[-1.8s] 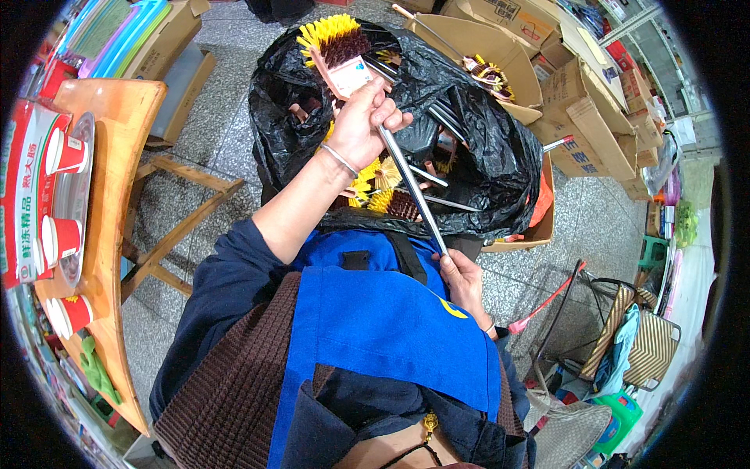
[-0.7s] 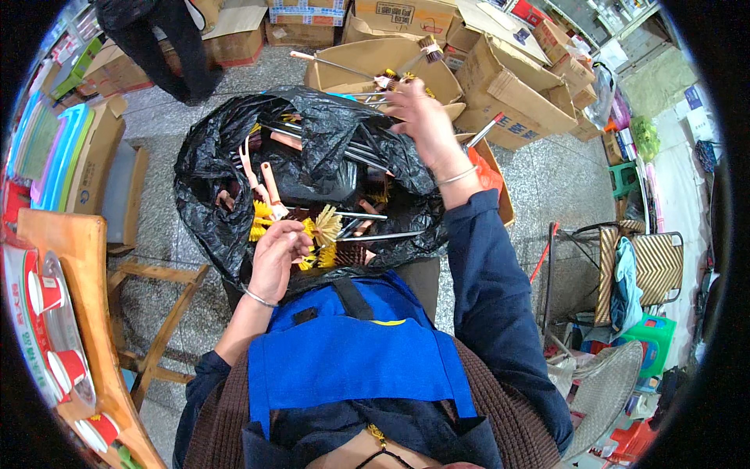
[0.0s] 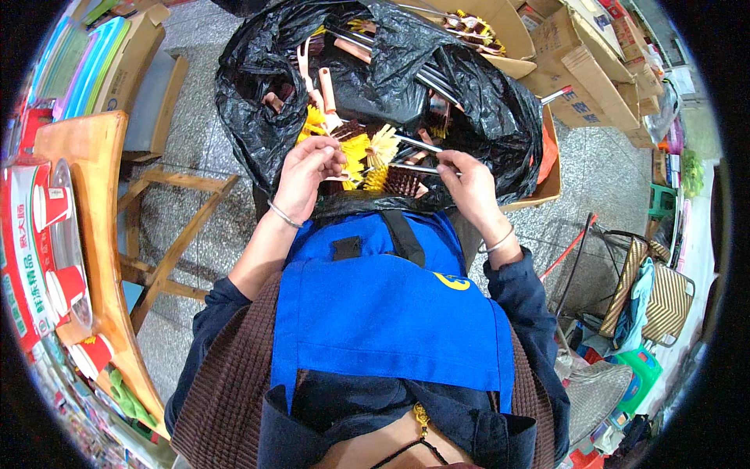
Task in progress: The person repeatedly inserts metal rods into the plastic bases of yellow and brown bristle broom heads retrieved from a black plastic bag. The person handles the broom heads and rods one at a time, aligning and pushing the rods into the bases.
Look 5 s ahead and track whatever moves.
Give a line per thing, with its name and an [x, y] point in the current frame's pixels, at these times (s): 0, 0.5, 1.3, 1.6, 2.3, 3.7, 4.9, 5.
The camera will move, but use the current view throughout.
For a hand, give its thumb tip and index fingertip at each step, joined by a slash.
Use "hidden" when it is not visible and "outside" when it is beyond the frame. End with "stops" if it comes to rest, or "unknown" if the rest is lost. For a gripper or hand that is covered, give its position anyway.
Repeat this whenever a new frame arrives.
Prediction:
metal rod: [418, 169] [402, 167] [498, 156] [482, 115] [518, 445] [449, 183] [492, 160] [475, 150]
cream and brown brush head: [384, 147] [384, 147] [384, 147] [384, 147] [384, 147] [397, 153] [436, 145] [441, 153]
left hand: [329, 149]/[338, 145] [310, 153]/[318, 148] [341, 151]/[345, 146] [388, 155]/[387, 147] [395, 184]/[394, 177] [388, 155]/[392, 148] [408, 133]/[418, 96] [423, 133]/[429, 105]
right hand: [440, 169]/[440, 156] [411, 162]/[416, 156] [512, 174]/[518, 163] [529, 191]/[537, 172] [510, 413]/[526, 361] [459, 223]/[454, 211] [469, 202]/[473, 178] [448, 201]/[455, 169]

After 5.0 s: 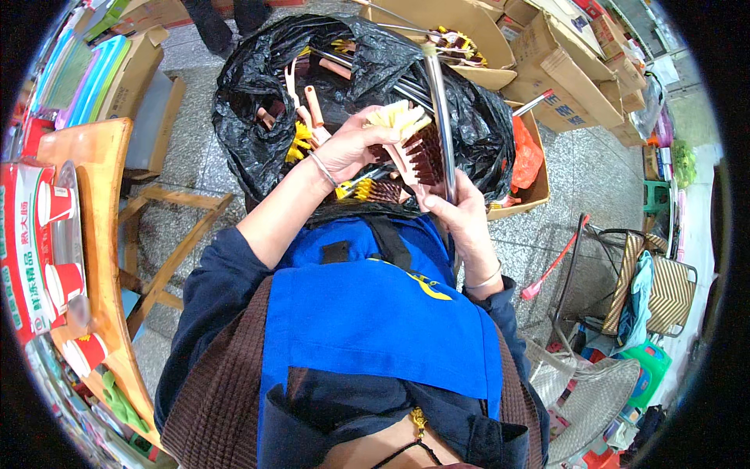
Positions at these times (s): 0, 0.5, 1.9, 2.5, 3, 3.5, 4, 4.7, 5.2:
metal rod: [446, 147] [474, 127] [367, 183] [453, 154] [419, 166] [439, 172] [465, 197] [442, 211] [436, 185]
cream and brown brush head: [409, 147] [417, 137] [397, 127] [311, 86] [307, 83] [305, 85] [329, 102] [389, 134] [383, 107]
left hand: [397, 135]/[404, 111] [404, 138]/[403, 121] [402, 135]/[405, 120] [285, 75]/[320, 66] [277, 74]/[311, 62] [282, 75]/[311, 65] [324, 96]/[340, 87] [392, 132]/[399, 123] [404, 143]/[423, 136]
right hand: [425, 198]/[432, 169] [428, 175]/[432, 157] [407, 186]/[411, 148] [459, 203]/[465, 188] [444, 212]/[452, 192] [459, 205]/[466, 186] [480, 225]/[485, 207] [430, 205]/[435, 180] [427, 170]/[432, 147]

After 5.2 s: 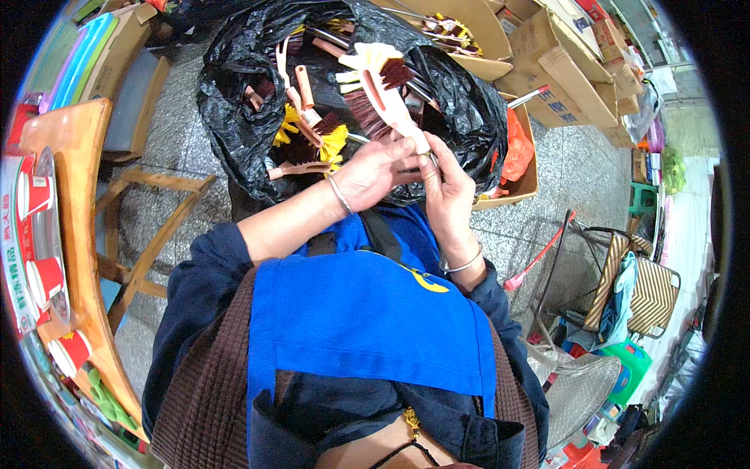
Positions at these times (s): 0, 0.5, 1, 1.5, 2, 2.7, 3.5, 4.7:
metal rod: [431, 176] [419, 172] [414, 184] [431, 183] [435, 178] [418, 181] [429, 171] [415, 180]
cream and brown brush head: [381, 91] [365, 95] [336, 84] [313, 80] [305, 76] [303, 66] [288, 63] [302, 42]
left hand: [400, 130]/[420, 123] [396, 114]/[436, 128] [376, 102]/[395, 120] [369, 94]/[373, 116] [356, 87]/[360, 106] [353, 77]/[355, 101] [330, 69]/[338, 84] [347, 60]/[347, 87]
right hand: [423, 159]/[428, 135] [408, 164]/[415, 140] [418, 206]/[431, 186] [445, 212]/[450, 201] [453, 207]/[460, 196] [448, 220]/[445, 215] [474, 226]/[483, 211] [455, 238]/[449, 241]

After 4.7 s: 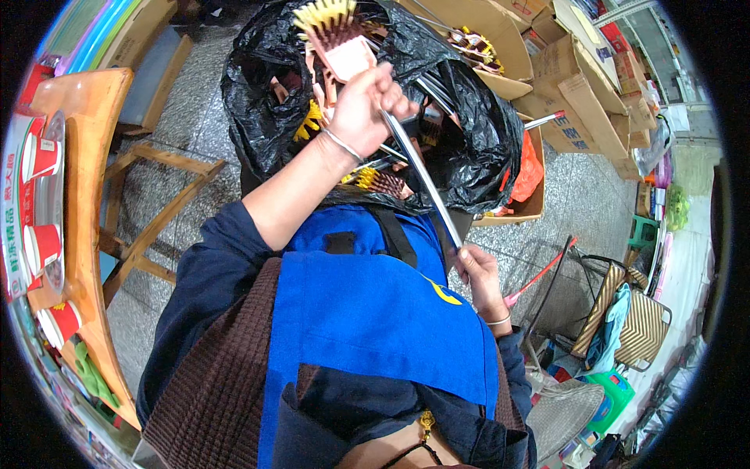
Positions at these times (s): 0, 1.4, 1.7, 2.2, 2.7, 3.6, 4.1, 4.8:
metal rod: [431, 191] [424, 190] [421, 195] [442, 162] [456, 42] hidden hidden hidden
cream and brown brush head: [337, 40] [320, 58] [318, 57] [384, 1] [506, 56] hidden hidden hidden
metal rod: [395, 154] [395, 154] [395, 154] [395, 154] [395, 154] [375, 145] [377, 142] [418, 137]
left hand: [379, 64]/[377, 91] [359, 75]/[357, 90] [358, 75]/[356, 90] [397, 103]/[407, 99] [405, 165]/[411, 166] [347, 171]/[351, 174] [347, 172]/[351, 173] [346, 158]/[345, 148]
right hand: [461, 251]/[454, 254] [462, 256]/[464, 251] [456, 257]/[451, 253] [462, 229]/[445, 235] [483, 96]/[452, 84] [377, 161]/[385, 152] [384, 152]/[392, 149] [459, 171]/[466, 163]

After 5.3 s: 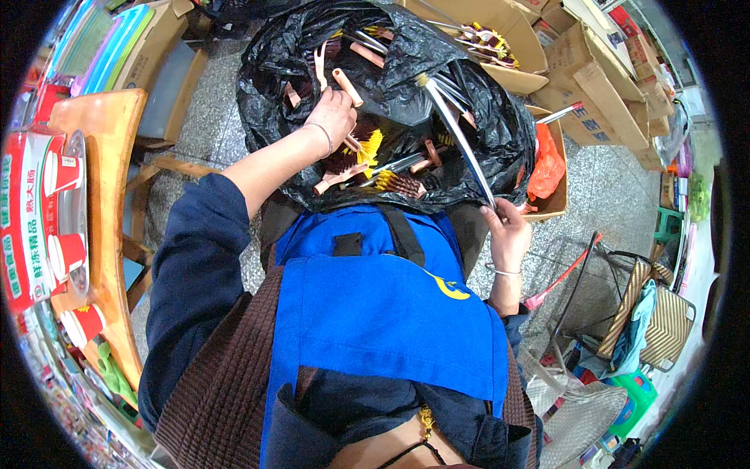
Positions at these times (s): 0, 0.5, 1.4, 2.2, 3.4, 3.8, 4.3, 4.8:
metal rod: [465, 150] [485, 152] [488, 145] [421, 174] [435, 189] [433, 201] [442, 200] [436, 197]
yellow and brown brush head: [359, 137] [358, 139] [383, 137] [333, 61] [338, 86] [343, 76] [339, 86] [342, 73]
left hand: [342, 120]/[342, 113] [341, 132]/[341, 124] [351, 145]/[368, 114] [319, 46]/[358, 46] [347, 72]/[363, 88] [356, 71]/[385, 83] [345, 77]/[367, 111] [358, 66]/[396, 96]
right hand: [485, 210]/[494, 203] [479, 216]/[487, 210] [476, 214]/[482, 209] [456, 238]/[462, 231] [469, 247]/[480, 233] [461, 253]/[458, 252] [467, 244]/[477, 230] [462, 237]/[453, 244]

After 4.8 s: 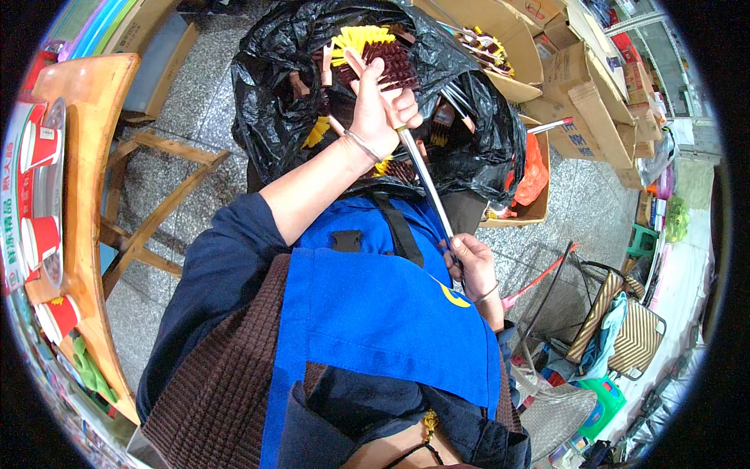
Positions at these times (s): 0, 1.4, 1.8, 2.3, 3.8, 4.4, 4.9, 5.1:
metal rod: [434, 199] [457, 182] [454, 181] [444, 181] [440, 187] [438, 187] [440, 179] [455, 178]
yellow and brown brush head: [376, 64] [388, 73] [385, 68] [380, 69] [385, 67] [394, 45] [398, 60] [369, 73]
left hand: [372, 58]/[407, 94] [426, 101]/[435, 108] [416, 86]/[425, 94] [405, 95]/[418, 100] [405, 106]/[416, 110] [413, 95]/[423, 95] [407, 98]/[410, 89] [393, 102]/[394, 92]
right hand: [454, 239]/[443, 245] [457, 232]/[460, 227] [455, 235]/[459, 228] [452, 235]/[458, 229] [452, 237]/[458, 224] [449, 232]/[446, 218] [450, 230]/[454, 213] [455, 231]/[460, 217]

